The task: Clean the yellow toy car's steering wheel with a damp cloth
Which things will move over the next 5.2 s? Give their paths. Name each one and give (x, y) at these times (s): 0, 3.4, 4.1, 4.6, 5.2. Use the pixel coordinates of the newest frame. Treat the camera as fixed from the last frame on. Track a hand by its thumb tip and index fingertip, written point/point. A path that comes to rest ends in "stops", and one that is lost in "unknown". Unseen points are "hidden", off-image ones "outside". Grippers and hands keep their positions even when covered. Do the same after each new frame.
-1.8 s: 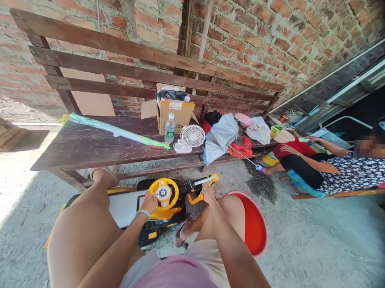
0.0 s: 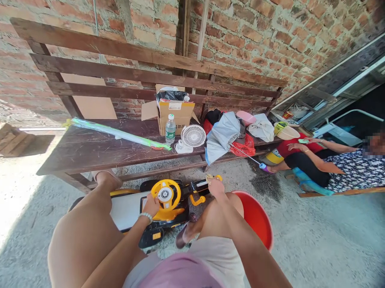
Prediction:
yellowish cleaning cloth: (210, 178) hidden (186, 192) stops

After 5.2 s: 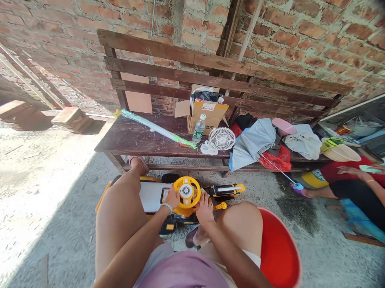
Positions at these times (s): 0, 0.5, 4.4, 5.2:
yellowish cleaning cloth: (203, 194) (204, 205) (177, 193) (183, 186)
right hand: (199, 207)/(196, 198) (206, 205)/(204, 197) (178, 211)/(172, 203) (189, 200)/(182, 190)

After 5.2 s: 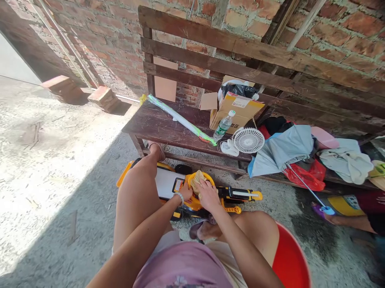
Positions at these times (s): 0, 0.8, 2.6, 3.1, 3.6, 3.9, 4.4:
yellowish cleaning cloth: (197, 180) (200, 181) (203, 194) (198, 198) (207, 208) (208, 209) (213, 201)
left hand: (194, 188)/(192, 187) (194, 188)/(192, 188) (192, 183)/(193, 185) (192, 183)/(192, 184) (192, 181)/(190, 178) (192, 179)/(192, 176) (192, 178)/(194, 173)
right hand: (202, 196)/(196, 184) (206, 192)/(198, 184) (203, 201)/(202, 193) (202, 205)/(197, 197) (212, 197)/(210, 198) (212, 194)/(212, 196) (212, 187)/(212, 187)

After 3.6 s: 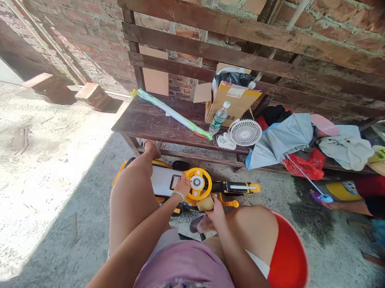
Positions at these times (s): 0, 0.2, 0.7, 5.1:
yellowish cleaning cloth: (205, 204) (206, 205) (211, 197) (205, 170)
right hand: (210, 193)/(208, 194) (210, 190)/(209, 192) (209, 183)/(210, 183) (196, 165)/(198, 166)

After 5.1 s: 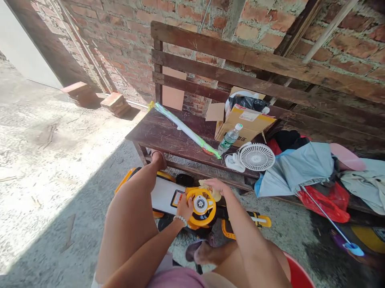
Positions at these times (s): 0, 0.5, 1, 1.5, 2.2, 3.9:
yellowish cleaning cloth: (211, 189) (216, 196) (214, 191) (217, 177) (217, 196) hidden
right hand: (201, 182)/(204, 183) (201, 187)/(204, 191) (210, 180)/(211, 183) (219, 177)/(217, 173) (218, 186)/(224, 183) unknown

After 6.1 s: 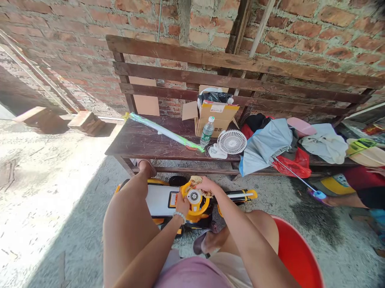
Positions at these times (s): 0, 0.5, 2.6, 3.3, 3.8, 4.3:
yellowish cleaning cloth: (197, 182) (200, 182) (212, 206) (204, 214) (209, 209) (204, 219)
right hand: (196, 189)/(194, 184) (199, 189)/(199, 184) (199, 210)/(195, 200) (195, 216)/(191, 205) (210, 216)/(208, 203) (207, 219)/(203, 209)

